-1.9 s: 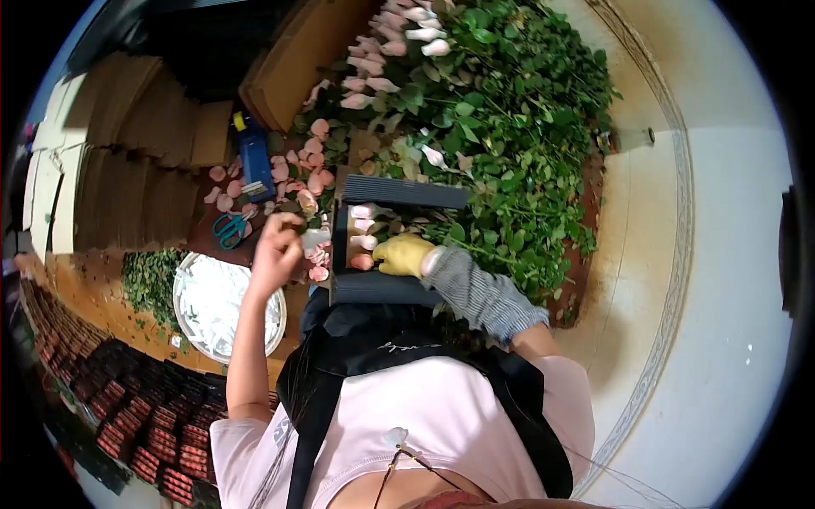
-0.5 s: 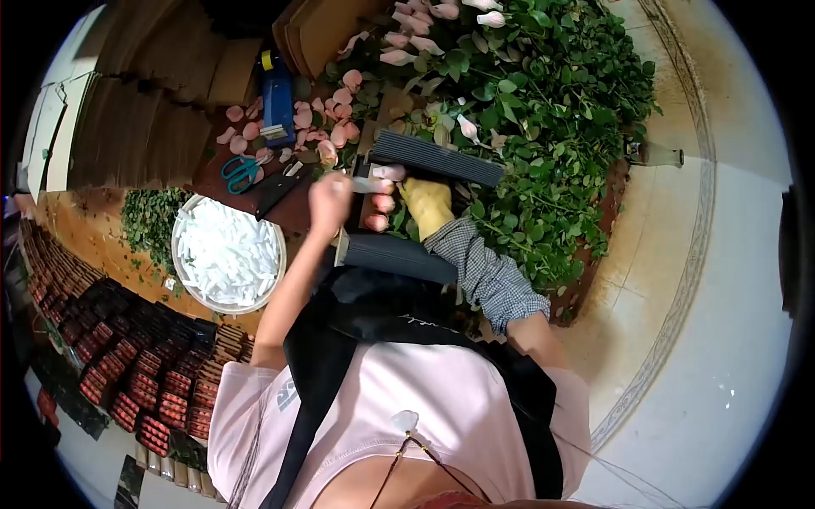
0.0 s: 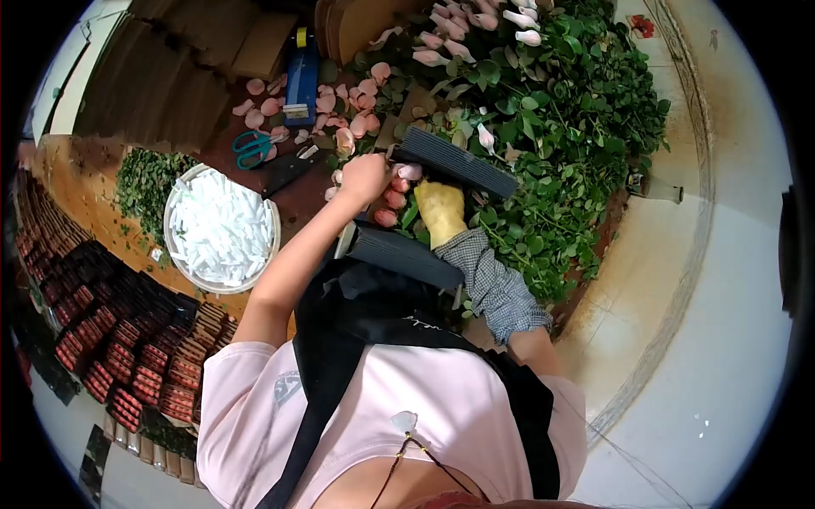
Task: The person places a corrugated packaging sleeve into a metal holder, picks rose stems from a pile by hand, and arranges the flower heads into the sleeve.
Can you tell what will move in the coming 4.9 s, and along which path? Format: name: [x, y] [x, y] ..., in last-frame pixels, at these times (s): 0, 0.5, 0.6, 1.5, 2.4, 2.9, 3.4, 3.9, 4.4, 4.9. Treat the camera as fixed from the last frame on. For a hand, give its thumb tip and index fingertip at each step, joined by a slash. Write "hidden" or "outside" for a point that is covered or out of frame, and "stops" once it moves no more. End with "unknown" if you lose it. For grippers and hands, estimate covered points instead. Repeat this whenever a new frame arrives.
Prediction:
white mesh bud sleeve: [406, 171] [354, 170] [358, 207] hidden hidden hidden hidden hidden hidden hidden
white mesh bud sleeve: hidden [414, 173] [414, 173] [395, 169] hidden hidden hidden hidden hidden hidden
left hand: [397, 170]/[380, 168] [340, 163]/[337, 163] [369, 176]/[357, 175] [377, 180]/[370, 179] [379, 181]/[377, 170] [360, 202]/[362, 201] [361, 202]/[364, 200] [383, 194]/[380, 198] [387, 203]/[386, 198] [391, 203]/[385, 191]
right hand: [423, 195]/[426, 185] [424, 189]/[428, 173] [424, 188]/[429, 170] [423, 184]/[429, 163] [429, 189]/[429, 175] [410, 204]/[412, 193] [396, 220]/[406, 204] [394, 216]/[400, 212] [397, 188]/[396, 181] [411, 190]/[421, 182]

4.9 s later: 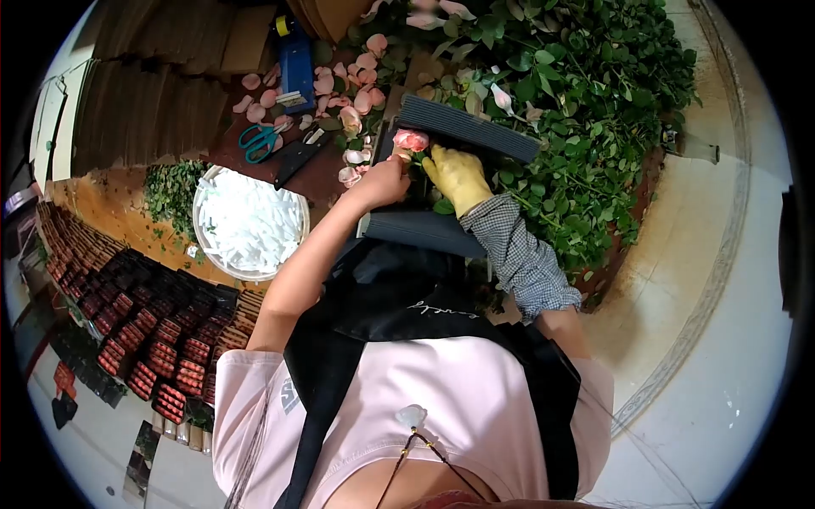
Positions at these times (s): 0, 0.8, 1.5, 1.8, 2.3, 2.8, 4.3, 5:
left hand: [406, 178]/[400, 165] [407, 178]/[401, 170] [392, 169]/[388, 158] [411, 154]/[394, 133] [404, 160]/[395, 140] [403, 157]/[395, 140] [370, 177]/[382, 178] [338, 160]/[346, 160]
right hand: [426, 162]/[436, 152] [424, 172]/[428, 158] [413, 163]/[418, 148] [415, 169]/[424, 147] [418, 167]/[427, 151] [398, 142]/[414, 130] [414, 153]/[406, 133] [410, 151]/[402, 127]

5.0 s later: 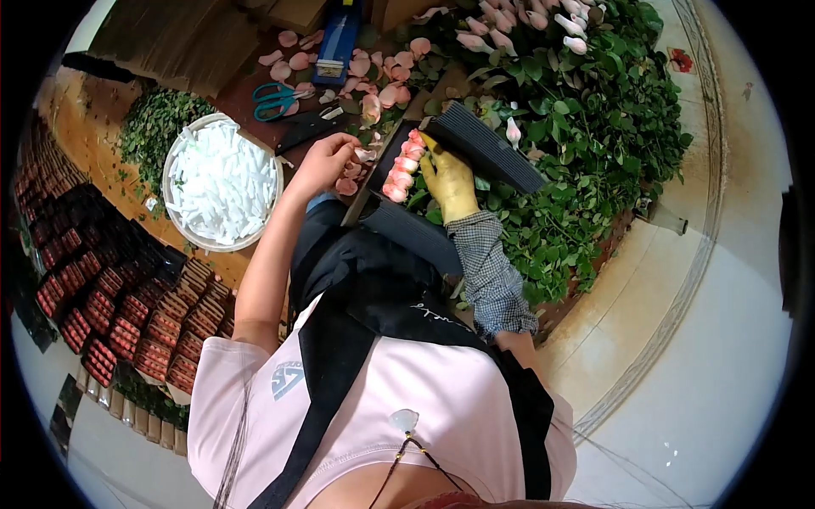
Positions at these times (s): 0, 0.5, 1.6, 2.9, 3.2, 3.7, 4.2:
black corrugated sheet: hidden hidden hidden outside [512, 106] [493, 118] [484, 128]
bunch of pink roses: [413, 171] [417, 170] [414, 167] [434, 183] hidden hidden hidden
left hand: [354, 143]/[360, 146] [365, 156]/[370, 160] [385, 167]/[386, 163] [413, 187]/[407, 189] [412, 163]/[414, 173] [388, 167]/[376, 181] [379, 182]/[364, 183]
right hand: [423, 156]/[423, 131] [429, 163]/[432, 149] [409, 197]/[416, 189] [587, 89]/[578, 51] [485, 236]/[479, 223] [422, 209]/[426, 166] [422, 192]/[421, 151]

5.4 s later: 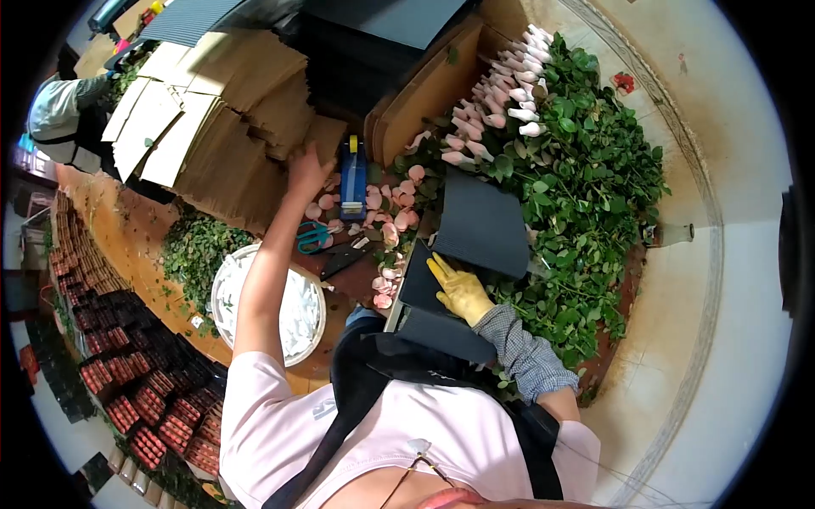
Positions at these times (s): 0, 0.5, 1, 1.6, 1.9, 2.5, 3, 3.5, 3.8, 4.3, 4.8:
black corrugated sheet: [474, 242] [472, 244] [469, 246] [475, 238] [476, 235] [471, 237] [475, 238] [478, 238] [506, 245] [479, 237] [475, 230]
small brown cardboard strip: [325, 137] [326, 141] [353, 258] [431, 278] [429, 289] [426, 289] [430, 288] [441, 270] stops
left hand: [327, 159]/[312, 146] [338, 169]/[310, 149] [362, 269]/[335, 245] [421, 274]/[408, 279] [419, 269]/[408, 258] [425, 265]/[421, 231] [425, 279]/[420, 261] [439, 295]/[427, 288] [448, 306]/[438, 298] stops
right hand: [443, 298]/[432, 260] [443, 296]/[433, 260] [441, 294]/[432, 260] [451, 294]/[450, 276] [445, 290]/[437, 263] [441, 300]/[436, 267] [440, 295]/[433, 267] [447, 289]/[445, 269] [477, 266]/[484, 246] [465, 254]/[470, 248] [459, 245]/[456, 241]

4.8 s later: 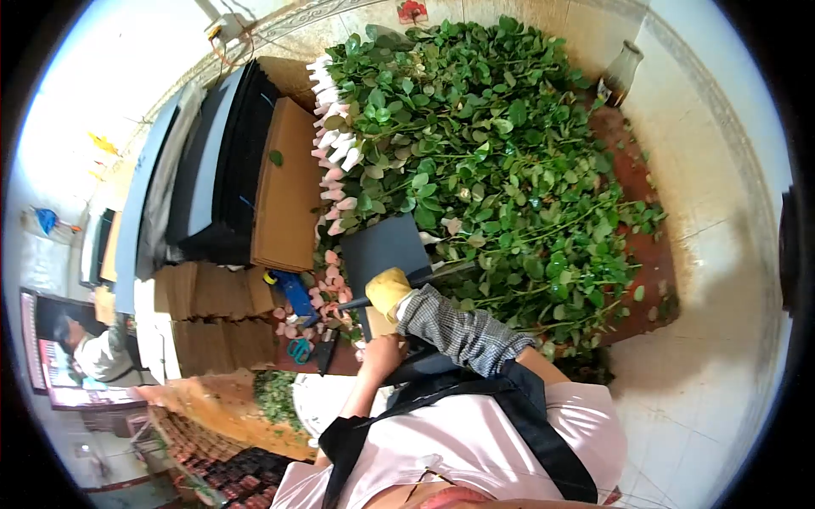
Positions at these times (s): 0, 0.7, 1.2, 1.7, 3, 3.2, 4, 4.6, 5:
left hand: [406, 345]/[396, 344] [410, 348]/[397, 344] [411, 342]/[399, 338] [416, 340]/[403, 337] [413, 333]/[401, 319] [415, 333]/[402, 325] [417, 335]/[404, 334] stops
right hand: [381, 293]/[380, 290] [382, 305]/[380, 301] [378, 296]/[379, 293] [373, 305]/[364, 290] stops

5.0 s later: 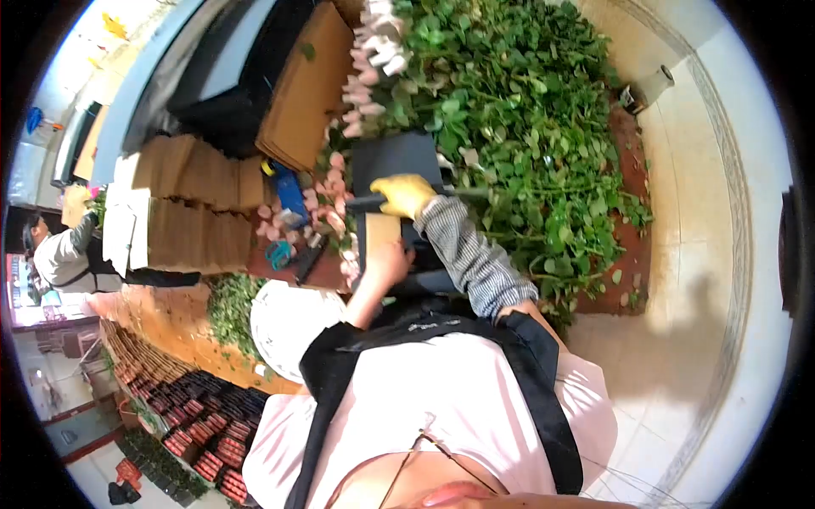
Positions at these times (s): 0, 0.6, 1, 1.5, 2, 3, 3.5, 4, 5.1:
right hand: [382, 208]/[377, 192] [384, 210]/[374, 188] [384, 207]/[374, 187] [383, 208]/[373, 184] [386, 207]/[374, 182] [385, 207]/[374, 183] [386, 208]/[375, 182] [450, 109]/[449, 89] [548, 170]/[551, 152]

